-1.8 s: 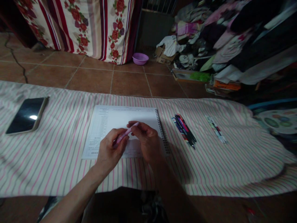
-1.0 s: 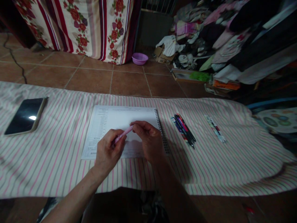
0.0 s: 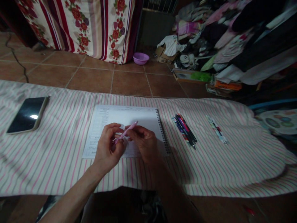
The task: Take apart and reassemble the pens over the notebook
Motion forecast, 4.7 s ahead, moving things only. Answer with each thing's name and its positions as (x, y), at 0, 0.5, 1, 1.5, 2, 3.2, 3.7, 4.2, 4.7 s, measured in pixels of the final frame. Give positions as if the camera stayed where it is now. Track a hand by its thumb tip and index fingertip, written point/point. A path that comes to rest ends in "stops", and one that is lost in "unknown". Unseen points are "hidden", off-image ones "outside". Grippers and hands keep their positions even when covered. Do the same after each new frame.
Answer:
pink pen: (126, 131) (128, 132) (128, 131) (128, 132) (126, 131) (129, 147) (133, 143) (129, 139) (131, 140)
left hand: (122, 138)/(123, 132) (122, 137)/(126, 133) (123, 138)/(125, 135) (123, 138)/(125, 133) (123, 138)/(124, 134) (129, 149)/(128, 148) (129, 146)/(130, 144) (124, 143)/(125, 142) (127, 146)/(128, 140)
right hand: (126, 130)/(125, 130) (127, 131)/(128, 131) (126, 130)/(129, 133) (123, 132)/(127, 134) (126, 131)/(127, 130) (131, 146)/(130, 149) (133, 140)/(134, 135) (134, 140)/(133, 135) (134, 139)/(134, 140)

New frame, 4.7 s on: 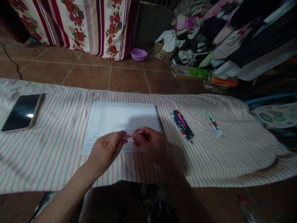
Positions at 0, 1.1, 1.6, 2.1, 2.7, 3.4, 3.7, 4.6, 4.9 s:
pink pen: (129, 136) (129, 134) (131, 133) (126, 131) (127, 133) (127, 133) (127, 133) (126, 131) (129, 130)
left hand: (125, 141)/(126, 135) (125, 137)/(123, 128) (127, 140)/(127, 134) (124, 135)/(124, 135) (123, 137)/(121, 135) (129, 136)/(125, 138) (125, 137)/(120, 134) (128, 137)/(124, 135) (124, 133)/(124, 132)
right hand: (132, 134)/(132, 135) (128, 134)/(129, 136) (128, 130)/(129, 135) (128, 131)/(126, 125) (127, 130)/(126, 131) (128, 131)/(126, 127) (126, 131)/(126, 132) (127, 130)/(126, 127) (130, 127)/(129, 126)

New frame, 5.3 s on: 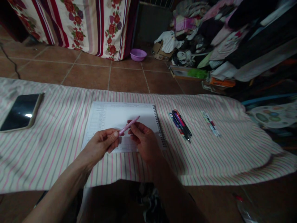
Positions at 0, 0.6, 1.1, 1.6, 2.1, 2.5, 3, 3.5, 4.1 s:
right hand: (130, 125)/(128, 123) (139, 119)/(135, 118) (138, 120)/(137, 118) (140, 119)/(138, 121) (140, 120)/(139, 117) (140, 119)/(139, 121) (139, 121)/(139, 119) (143, 119)/(138, 117) (139, 120)/(141, 121)

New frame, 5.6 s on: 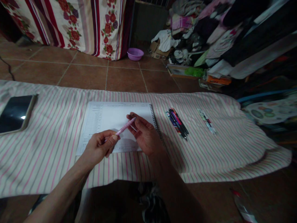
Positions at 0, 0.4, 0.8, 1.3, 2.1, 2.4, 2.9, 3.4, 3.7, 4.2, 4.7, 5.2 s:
left hand: (118, 135)/(119, 141) (117, 135)/(118, 142) (118, 136)/(119, 141) (117, 135)/(119, 141) (119, 135)/(120, 140) (116, 134)/(117, 141) (117, 135)/(118, 139) (117, 137)/(118, 139) (117, 136)/(117, 140) (118, 137)/(118, 138) (118, 134)/(117, 133) (118, 132)/(117, 128)
right hand: (135, 120)/(132, 116) (133, 121)/(131, 117) (131, 120)/(134, 122) (133, 120)/(133, 118) (134, 118)/(132, 117) (127, 123)/(125, 120) (124, 124)/(124, 123) (131, 119)/(129, 116) stops

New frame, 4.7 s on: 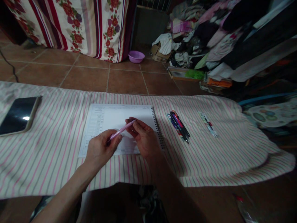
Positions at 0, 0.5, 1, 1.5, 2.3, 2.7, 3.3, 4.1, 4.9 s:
left hand: (120, 137)/(118, 135) (120, 135)/(119, 131) (120, 134)/(119, 131) (119, 135)/(119, 132) (119, 135)/(119, 129) (118, 135)/(119, 131) (119, 135)/(119, 132) (122, 138)/(124, 129) (121, 132)/(121, 131)

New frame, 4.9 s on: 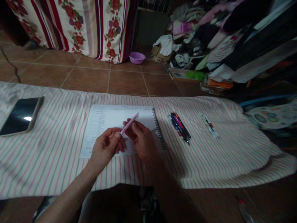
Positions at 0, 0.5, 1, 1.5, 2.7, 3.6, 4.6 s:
pink pen: (127, 126) (127, 126) (126, 127) (129, 127) (130, 128) (131, 128) (131, 131)
left hand: (122, 133)/(123, 132) (124, 134)/(123, 132) (123, 134)/(122, 132) (124, 140)/(125, 132) (126, 147)/(131, 136) (126, 146)/(130, 137) (128, 153)/(132, 139)
right hand: (132, 122)/(129, 122) (128, 124)/(126, 124) (128, 124)/(123, 125) (133, 120)/(130, 120) stops

